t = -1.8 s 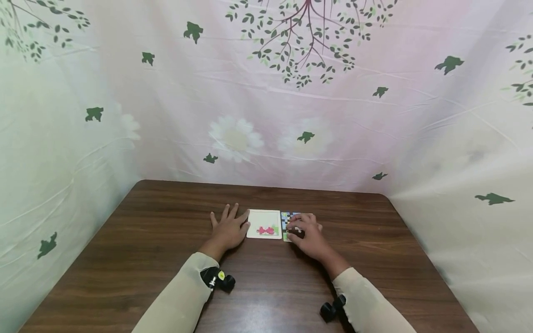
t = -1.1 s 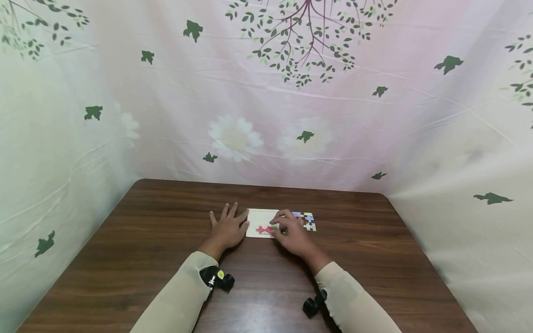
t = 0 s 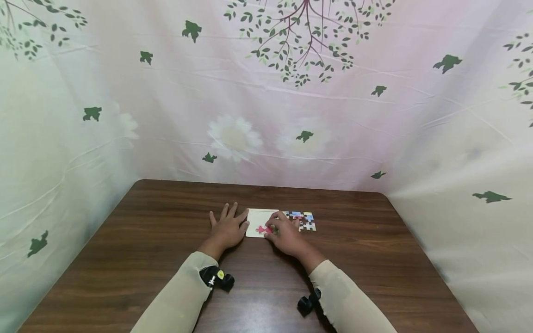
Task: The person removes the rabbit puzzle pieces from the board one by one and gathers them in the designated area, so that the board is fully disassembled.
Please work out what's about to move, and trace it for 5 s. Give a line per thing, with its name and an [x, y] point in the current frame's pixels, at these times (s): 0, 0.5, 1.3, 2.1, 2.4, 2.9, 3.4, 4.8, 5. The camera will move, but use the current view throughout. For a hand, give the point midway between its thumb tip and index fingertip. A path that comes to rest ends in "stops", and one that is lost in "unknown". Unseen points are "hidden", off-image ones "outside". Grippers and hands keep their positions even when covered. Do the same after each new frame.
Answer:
pink puzzle piece: [262, 229] [262, 229] [265, 229] [285, 230] [293, 231] [301, 235] [301, 236] hidden hidden
right hand: [268, 234] [269, 232] [273, 230] [293, 230] [301, 232] [308, 236] [308, 238] [295, 235] [288, 233]

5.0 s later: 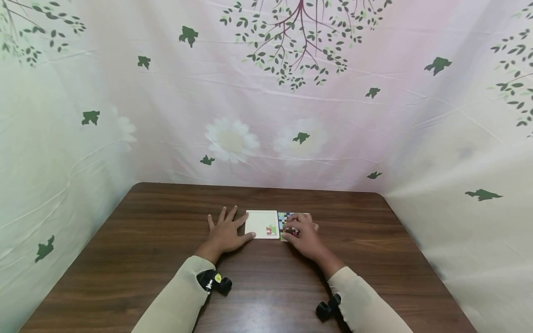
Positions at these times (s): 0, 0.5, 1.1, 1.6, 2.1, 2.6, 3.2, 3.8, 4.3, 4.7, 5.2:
green and pink corner puzzle piece: [272, 230] [272, 230] [272, 230] [271, 230] [271, 230] [272, 229] [275, 229] [288, 229] [302, 231] [309, 234] [310, 236]
right hand: [285, 234] [277, 232] [275, 233] [275, 234] [277, 234] [277, 232] [281, 232] [294, 233] [307, 234] [316, 236] [318, 239]

